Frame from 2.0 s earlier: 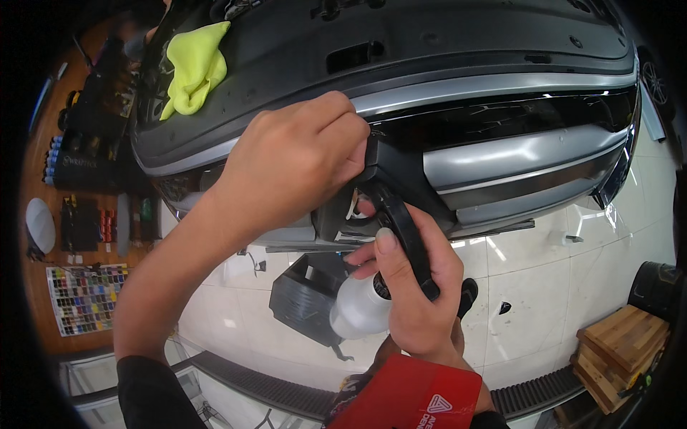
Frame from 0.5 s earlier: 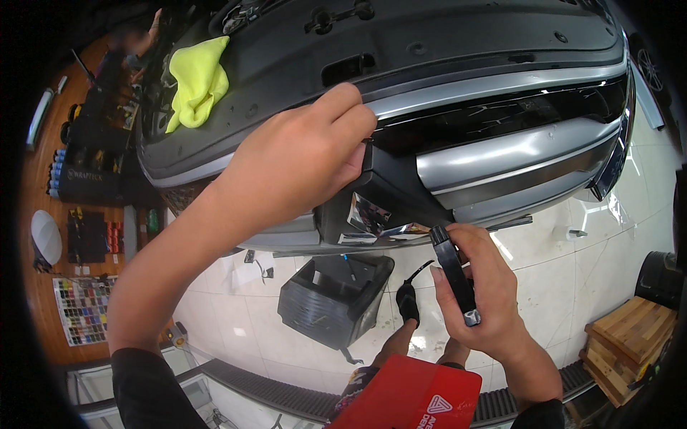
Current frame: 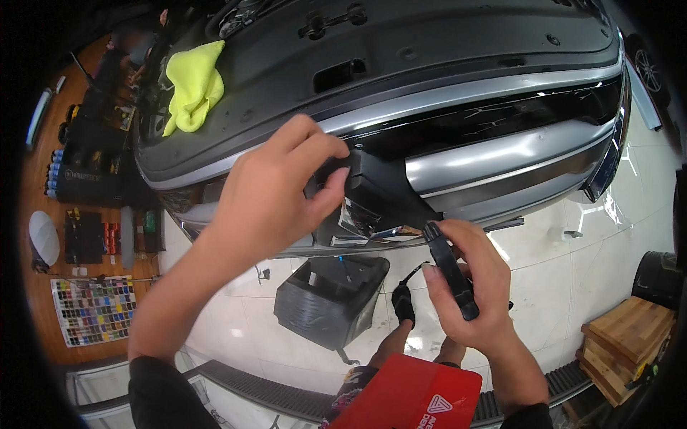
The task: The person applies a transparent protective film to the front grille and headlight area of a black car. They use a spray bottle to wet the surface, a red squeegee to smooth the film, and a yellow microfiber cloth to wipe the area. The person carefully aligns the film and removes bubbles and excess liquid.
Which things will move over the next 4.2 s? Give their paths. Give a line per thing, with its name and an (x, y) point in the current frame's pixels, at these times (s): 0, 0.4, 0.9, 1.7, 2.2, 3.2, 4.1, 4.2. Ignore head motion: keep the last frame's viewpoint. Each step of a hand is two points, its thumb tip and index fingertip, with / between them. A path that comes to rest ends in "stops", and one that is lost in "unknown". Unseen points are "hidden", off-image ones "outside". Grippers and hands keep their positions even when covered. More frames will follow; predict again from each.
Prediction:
white spray bottle with black trigger: (454, 281) (449, 311) (466, 315) (469, 307) (465, 305) (517, 308) (514, 311) (513, 312)
left hand: (335, 172)/(339, 151) (302, 214)/(329, 171) (294, 211)/(322, 167) (301, 208)/(330, 166) (327, 181)/(342, 165) (344, 157)/(345, 161) stops
right hand: (429, 276)/(439, 229) (444, 297)/(447, 265) (459, 304)/(461, 272) (463, 298)/(462, 266) (460, 295)/(459, 262) (500, 282)/(498, 244) stops

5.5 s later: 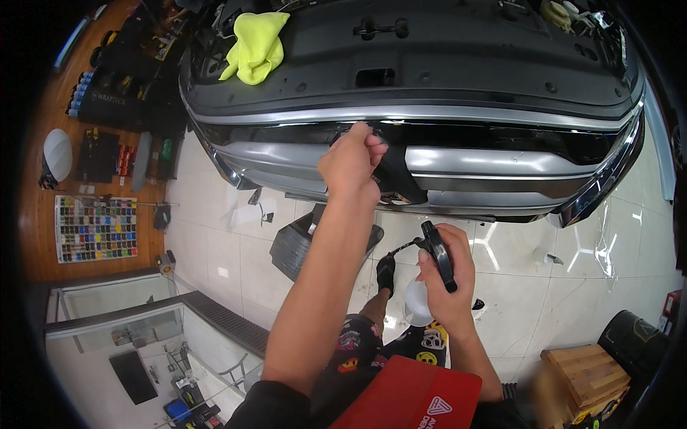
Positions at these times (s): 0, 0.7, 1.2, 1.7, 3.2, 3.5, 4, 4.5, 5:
white spray bottle with black trigger: (427, 281) (428, 284) (438, 286) (445, 284) (445, 282) (439, 279) (441, 280) (462, 285) (435, 257)
left hand: (366, 126)/(368, 131) (356, 147)/(363, 144) (339, 142)/(346, 137) (320, 157)/(333, 147) (345, 141)/(356, 136) (360, 133)/(364, 137) (367, 130)/(368, 134) (358, 128)/(360, 130) (360, 131)/(357, 136)
right hand: (423, 257)/(430, 235) (424, 259)/(432, 236) (434, 262)/(444, 238) (443, 259)/(451, 236) (442, 258)/(450, 235) (436, 255)/(442, 231) (437, 255)/(444, 228) (454, 259)/(463, 234) (412, 243)/(422, 215)

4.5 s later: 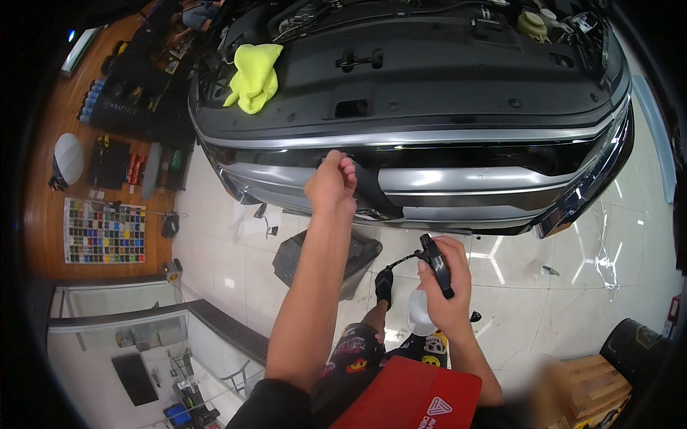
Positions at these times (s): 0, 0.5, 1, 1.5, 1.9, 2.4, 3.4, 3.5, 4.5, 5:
white spray bottle with black trigger: (429, 292) (406, 265) (420, 230) (430, 231) (426, 237) (369, 193) (438, 224) (443, 217) (451, 219) (391, 244)
left hand: (340, 152)/(342, 153) (341, 155)/(339, 160) (347, 152)/(339, 161) (352, 149)/(350, 156) (350, 156)/(362, 151) (350, 157)/(367, 152) (360, 147)/(356, 158) (357, 147)/(356, 155) (356, 150)/(353, 155) (352, 157)/(353, 162)
right hand: (422, 267)/(430, 245) (385, 253)/(394, 228) (360, 200)/(364, 182) (365, 191)/(372, 173) (366, 197)/(371, 176) (368, 197)/(373, 174) (374, 199)/(374, 178) (373, 196)/(373, 176) (370, 199)/(374, 178) (385, 245)/(381, 213)

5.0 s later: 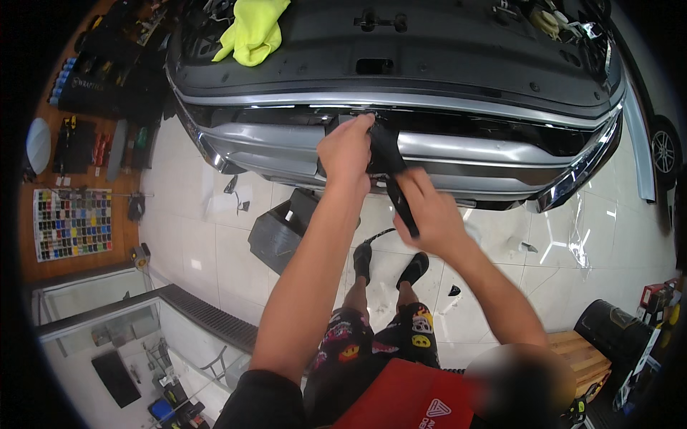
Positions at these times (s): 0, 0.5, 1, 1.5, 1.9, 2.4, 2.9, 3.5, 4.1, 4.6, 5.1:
white spray bottle with black trigger: (408, 212) (418, 280) (416, 275) (423, 273) (423, 275) (429, 271) (428, 268) (431, 246) (430, 241) (423, 238) (423, 238)
red squeegee: (411, 399) (411, 399) (411, 399) (411, 399) (411, 399) (411, 399) (411, 399) (411, 399) (411, 399) (460, 159) (405, 111)
left hand: (369, 119)/(367, 125) (356, 109)/(346, 98) (349, 108)/(330, 94) (345, 106)/(329, 94) (357, 107)/(341, 91) (358, 112)/(346, 94) (359, 111)/(347, 92) (316, 129)/(310, 124) (287, 171)/(287, 157) (283, 131)/(283, 123) (292, 144)/(289, 132)
right hand: (400, 214)/(398, 180) (407, 279)/(411, 258) (405, 274)/(409, 253) (414, 269)/(419, 251) (420, 268)/(423, 252) (425, 266)/(428, 252) (424, 262)/(427, 248) (434, 245)/(435, 245) (437, 238)/(443, 227) (432, 167)/(434, 154) (402, 120)/(396, 107)

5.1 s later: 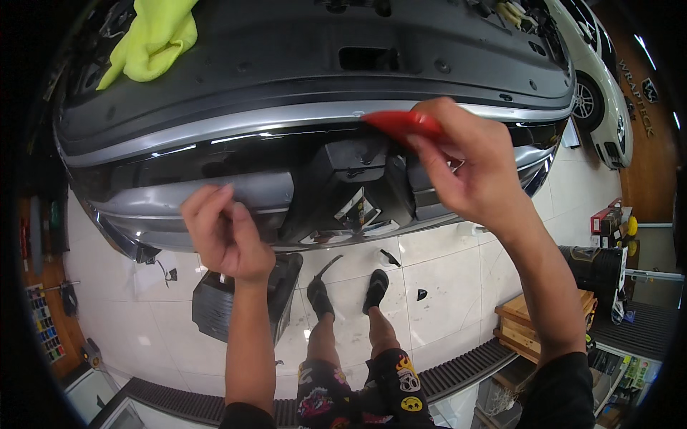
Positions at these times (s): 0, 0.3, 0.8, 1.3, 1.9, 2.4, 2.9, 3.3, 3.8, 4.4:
red squeegee: (406, 125) (445, 115) (445, 143) (429, 123) (418, 106) (374, 124) (422, 104) (338, 125) (452, 137) (476, 169)
left hand: (234, 206)/(226, 187) (236, 202)/(230, 177) (237, 203)/(228, 177) (243, 201)/(232, 174) (248, 201)/(237, 174) (246, 203)/(238, 176) (242, 201)/(243, 177) (243, 186)/(240, 157) (228, 188)/(220, 157) (185, 144)/(185, 125)
right hand: (421, 140)/(415, 121) (447, 134)/(449, 115) (436, 149)/(447, 134) (439, 140)/(443, 122) (432, 131)/(431, 111) (397, 135)/(387, 117) (445, 119)/(423, 92) (407, 100)/(361, 83) (463, 138)/(466, 124) (491, 190)/(486, 173)

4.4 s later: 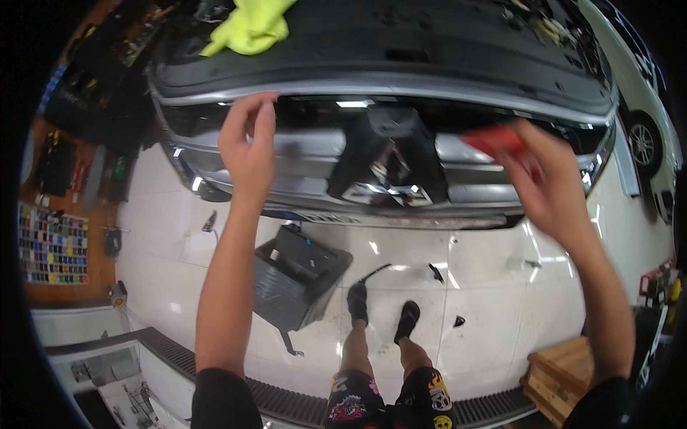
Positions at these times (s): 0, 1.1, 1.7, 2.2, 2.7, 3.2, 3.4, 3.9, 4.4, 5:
red squeegee: (494, 142) (506, 345) (528, 342) (500, 344) (477, 338) (475, 141) (369, 300) (423, 115) (431, 106) (465, 340)
yellow microfiber cloth: (251, 26) (359, 177) (468, 294) (305, 111) (341, 119) (341, 383) (345, 346) (282, 311) (276, 350) (307, 157)
left hand: (269, 97)/(271, 85) (428, 130)/(408, 118) (448, 276)/(445, 268) (377, 103)/(371, 73) (422, 178)/(436, 148) (358, 391)/(354, 380) (322, 344)/(333, 323) (255, 290)/(268, 297) (263, 324)/(271, 326) (381, 135)/(388, 87)
right hand: (509, 161)/(503, 144) (508, 341)/(506, 334) (531, 335)/(529, 330) (502, 339)/(500, 333) (479, 332)/(477, 325) (471, 160)/(473, 147) (368, 301)/(373, 281) (432, 134)/(430, 122) (448, 114)/(445, 99) (462, 340)/(465, 333)

